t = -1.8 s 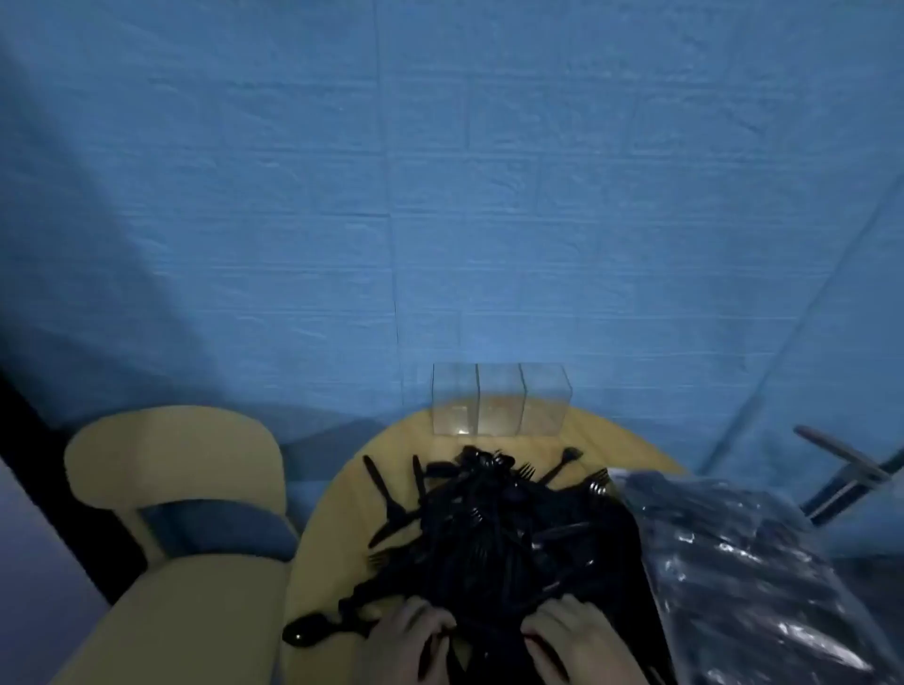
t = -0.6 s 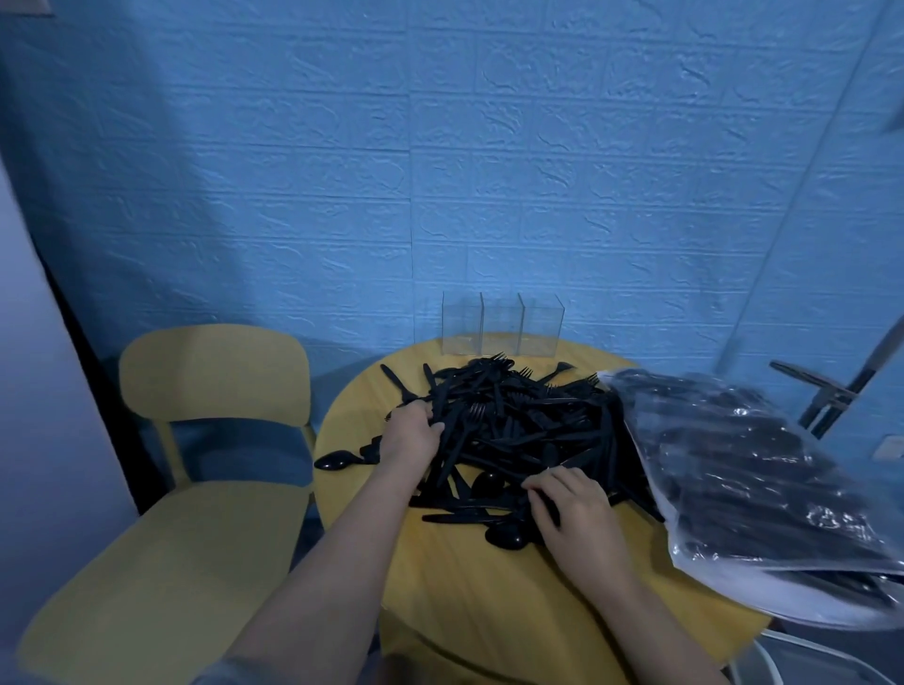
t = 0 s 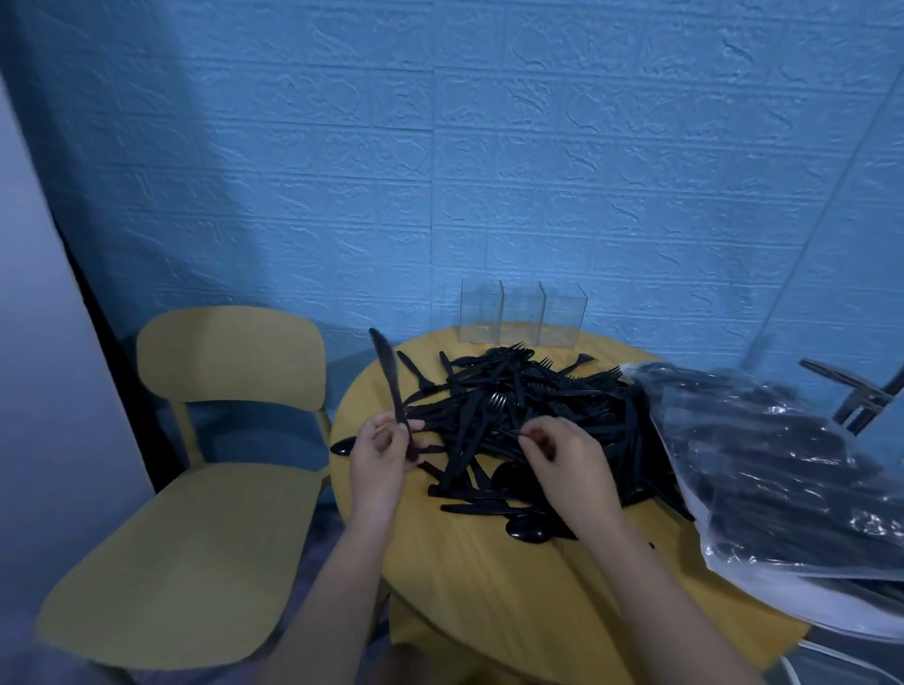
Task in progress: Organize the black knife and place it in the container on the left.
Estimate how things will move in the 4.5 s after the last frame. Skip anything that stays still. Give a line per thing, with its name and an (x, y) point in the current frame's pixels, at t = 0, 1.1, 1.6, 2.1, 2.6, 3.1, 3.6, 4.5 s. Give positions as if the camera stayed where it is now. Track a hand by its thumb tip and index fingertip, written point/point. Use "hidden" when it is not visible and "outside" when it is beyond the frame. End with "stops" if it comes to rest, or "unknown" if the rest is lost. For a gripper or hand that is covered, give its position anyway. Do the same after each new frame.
bunch of black plastic knives: (391, 384) (475, 406) (511, 456) (374, 455) (429, 474) (423, 453) (355, 448) (399, 454)
left hand: (401, 422)/(403, 411) (473, 444)/(482, 432) (509, 489)/(518, 458) (375, 498)/(384, 475) (425, 504)/(436, 486) (421, 478)/(440, 467) (350, 476)/(365, 459) (401, 477)/(417, 463)
right hand: (522, 436)/(520, 431) (510, 386)/(539, 379) (507, 439)/(524, 432) (478, 482)/(478, 476) (441, 446)/(436, 454) (427, 430)/(429, 430) (423, 465)/(431, 465) (432, 468)/(413, 447)

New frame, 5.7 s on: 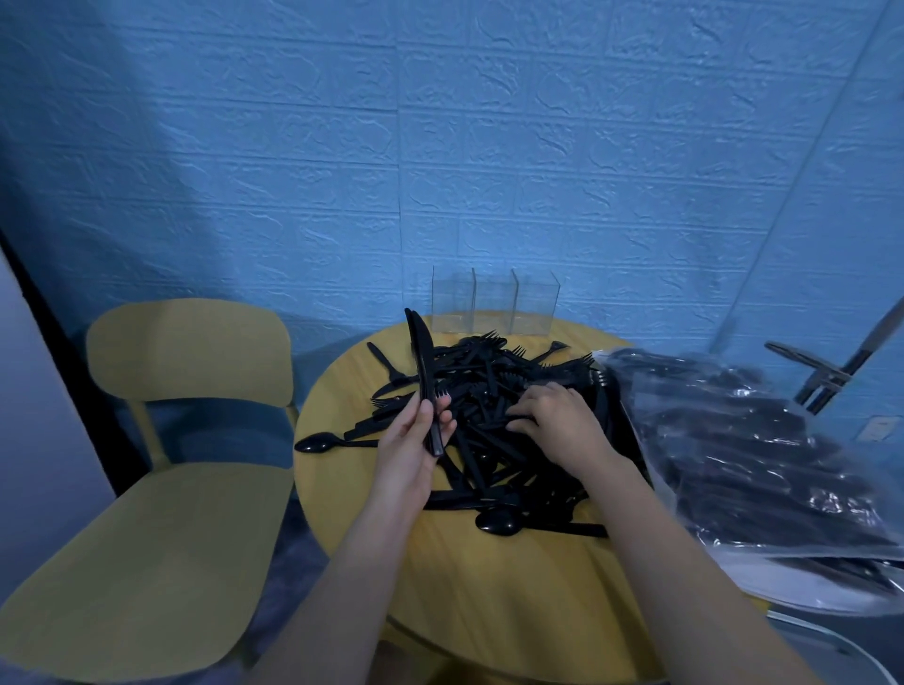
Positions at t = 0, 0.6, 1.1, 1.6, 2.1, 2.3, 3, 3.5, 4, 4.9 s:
bunch of black plastic knives: (425, 379) (440, 378) (436, 380) (438, 381) (448, 381) (459, 382) (475, 379) (473, 389) (469, 388) (485, 398)
black plastic spoon: hidden (566, 363) (552, 381) hidden hidden hidden hidden hidden hidden hidden
black plastic knife: hidden hidden hidden hidden (540, 362) (504, 362) hidden hidden hidden hidden
left hand: (429, 405)/(437, 392) (441, 404)/(449, 384) (438, 404)/(446, 386) (439, 403)/(449, 387) (447, 407)/(455, 389) (456, 409)/(462, 389) (471, 415)/(479, 389) (474, 423)/(483, 401) (472, 421)/(478, 397) (485, 426)/(494, 403)
right hand: (506, 416)/(504, 400) (587, 346)/(589, 347) (559, 382)/(565, 364) (531, 402)/(529, 393) (553, 367)/(534, 351) (503, 384)/(502, 367) (472, 394)/(480, 387) (594, 395)/(616, 388) (589, 393)/(600, 383) (492, 366)/(507, 352)

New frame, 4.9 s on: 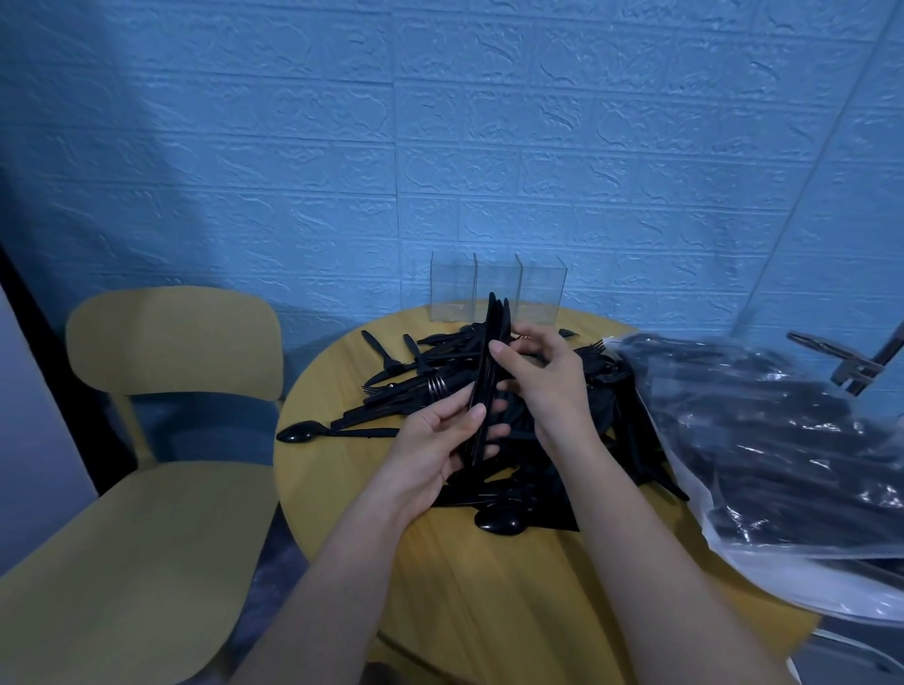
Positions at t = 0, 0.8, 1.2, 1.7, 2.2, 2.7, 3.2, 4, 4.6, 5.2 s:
bunch of black plastic knives: (486, 379) (428, 362) (432, 364) (469, 369) (491, 384) (422, 357) (424, 356) (500, 384) (394, 360) (376, 366)
black plastic knife: hidden hidden (517, 413) (530, 377) hidden hidden hidden hidden hidden hidden
black plastic knife: hidden hidden hidden hidden hidden hidden (530, 348) (511, 389) hidden hidden
left hand: (486, 409)/(496, 384) (437, 387)/(447, 366) (439, 390)/(448, 370) (471, 402)/(482, 378) (487, 415)/(500, 391) (433, 385)/(443, 368) (434, 385)/(444, 368) (487, 413)/(506, 397) (407, 386)/(414, 371) (388, 384)/(393, 370)
right hand: (493, 344)/(510, 328) (500, 442)/(513, 447) (519, 397)/(525, 395) (571, 314)/(566, 313) (530, 316)/(523, 326) (498, 450)/(512, 439) (566, 322)/(570, 320) (528, 325)/(529, 338) (482, 382)/(480, 375) (435, 388)/(447, 385)

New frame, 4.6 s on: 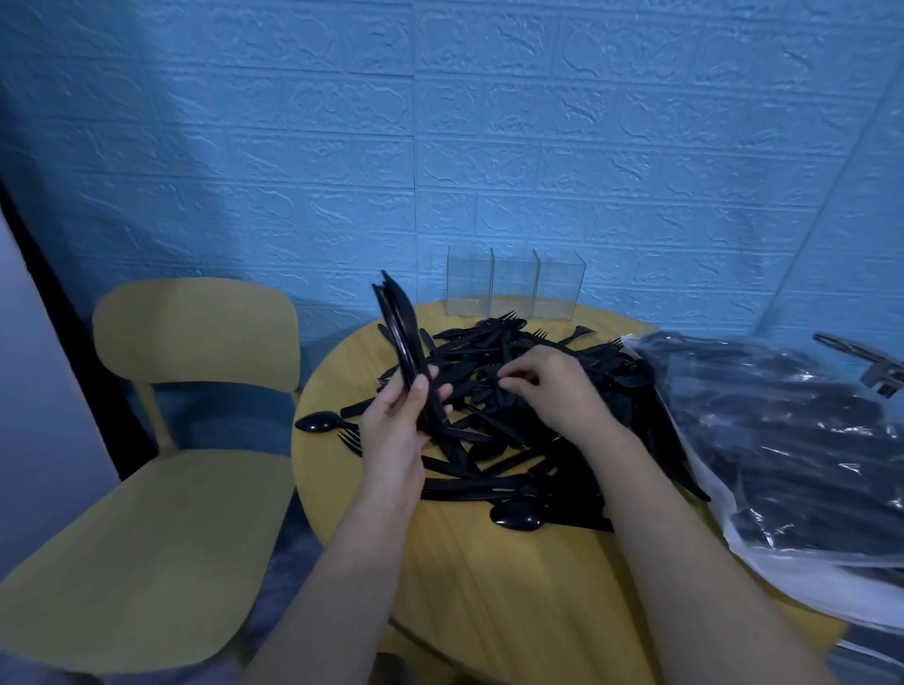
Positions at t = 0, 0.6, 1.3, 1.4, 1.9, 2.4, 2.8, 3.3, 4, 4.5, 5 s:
bunch of black plastic knives: (411, 353) (392, 357) (483, 300) (486, 294) (502, 273) (499, 191) (468, 237) (461, 267) stops
black plastic fork: hidden hidden hidden hidden hidden hidden hidden hidden (447, 307) (423, 323) (400, 326)
left hand: (424, 379)/(431, 364) (405, 376)/(410, 363) (476, 339)/(490, 324) (477, 326)/(496, 318) (492, 301)/(508, 291) (453, 249)/(455, 241) (451, 264)/(457, 266) (456, 313)/(461, 312) (437, 330)/(442, 324) (422, 345)/(429, 336) (448, 377)/(441, 371)
right hand: (499, 377)/(496, 370) (451, 382)/(463, 380) (516, 252)/(518, 258) (517, 251)/(523, 260) (503, 240)/(503, 244) (503, 171)/(510, 166) (459, 221)/(468, 213) (466, 234)/(476, 225) (525, 296)/(526, 294) (497, 339)/(493, 337) (529, 277)/(528, 276)

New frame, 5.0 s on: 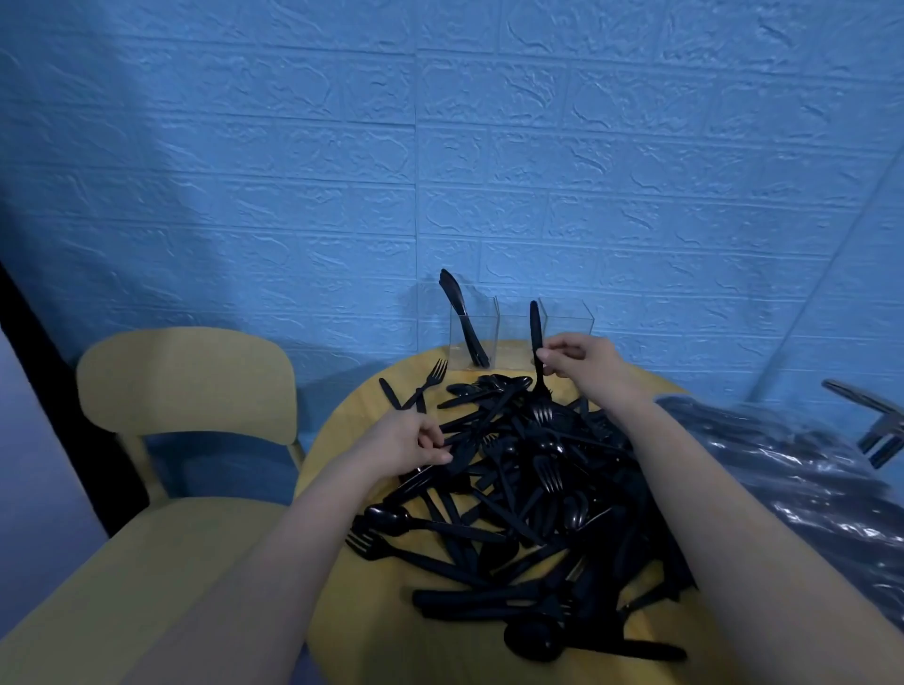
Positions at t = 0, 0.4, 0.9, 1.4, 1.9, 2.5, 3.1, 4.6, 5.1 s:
bunch of black plastic knives: hidden (443, 466) (431, 421) (413, 422) (375, 431) (360, 425) (360, 433) (352, 521) (370, 514)
black plastic fork: (538, 364) (555, 397) hidden hidden hidden hidden hidden hidden hidden
left hand: (453, 453)/(445, 445) (449, 471)/(449, 448) (449, 402)/(457, 397) (427, 396)/(432, 389) (399, 407)/(411, 400) (371, 414)/(380, 389) (369, 416)/(374, 393) (358, 518)/(371, 481) (377, 511)/(384, 476)
right hand: (539, 351)/(537, 348) (556, 399)/(557, 401) (545, 405)/(545, 403) (506, 428)/(502, 423) (488, 441)/(486, 435) (445, 398)/(438, 398) (447, 401)/(439, 396) (442, 537)/(469, 507) (484, 457)/(487, 470)

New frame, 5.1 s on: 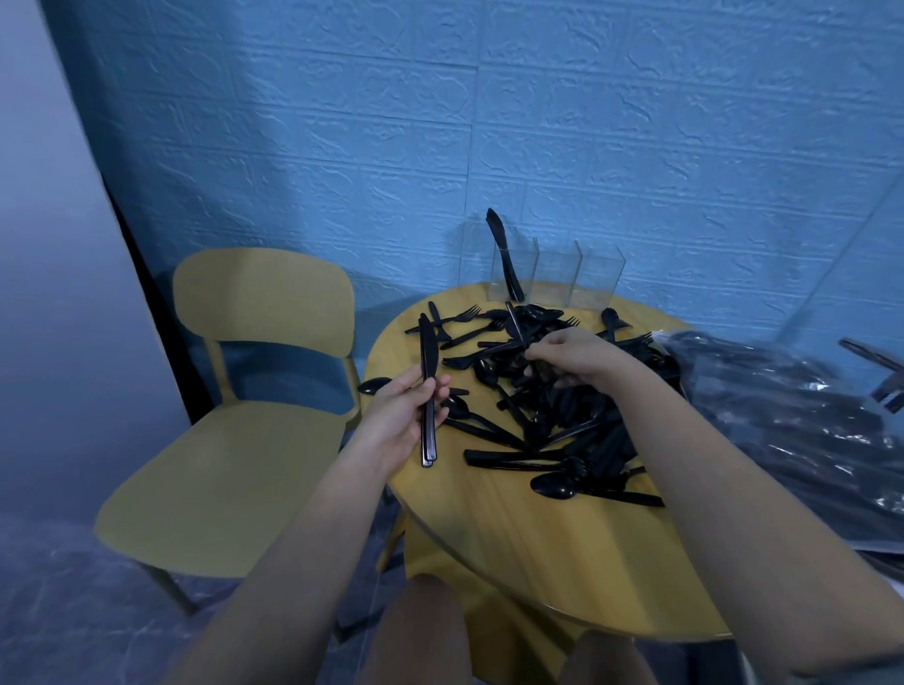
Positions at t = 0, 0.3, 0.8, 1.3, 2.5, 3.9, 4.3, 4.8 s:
bunch of black plastic knives: (428, 390) (432, 388) (463, 382) (495, 381) (455, 428) (471, 428) (470, 436) (466, 436)
black plastic knife: hidden hidden hidden hidden hidden hidden (546, 458) (551, 436)
left hand: (434, 386)/(439, 364) (439, 385)/(445, 361) (472, 378)/(477, 357) (501, 379)/(512, 352) (463, 424)/(475, 403) (480, 424)/(488, 402) (480, 432)/(478, 410) (475, 428)/(484, 409)
right hand: (522, 354)/(524, 365) (545, 375)/(545, 360) (573, 392)/(567, 372) (602, 399)/(600, 392) (546, 454)/(541, 444) (535, 459)/(514, 433) (562, 461)/(555, 437) (568, 436)/(560, 426)

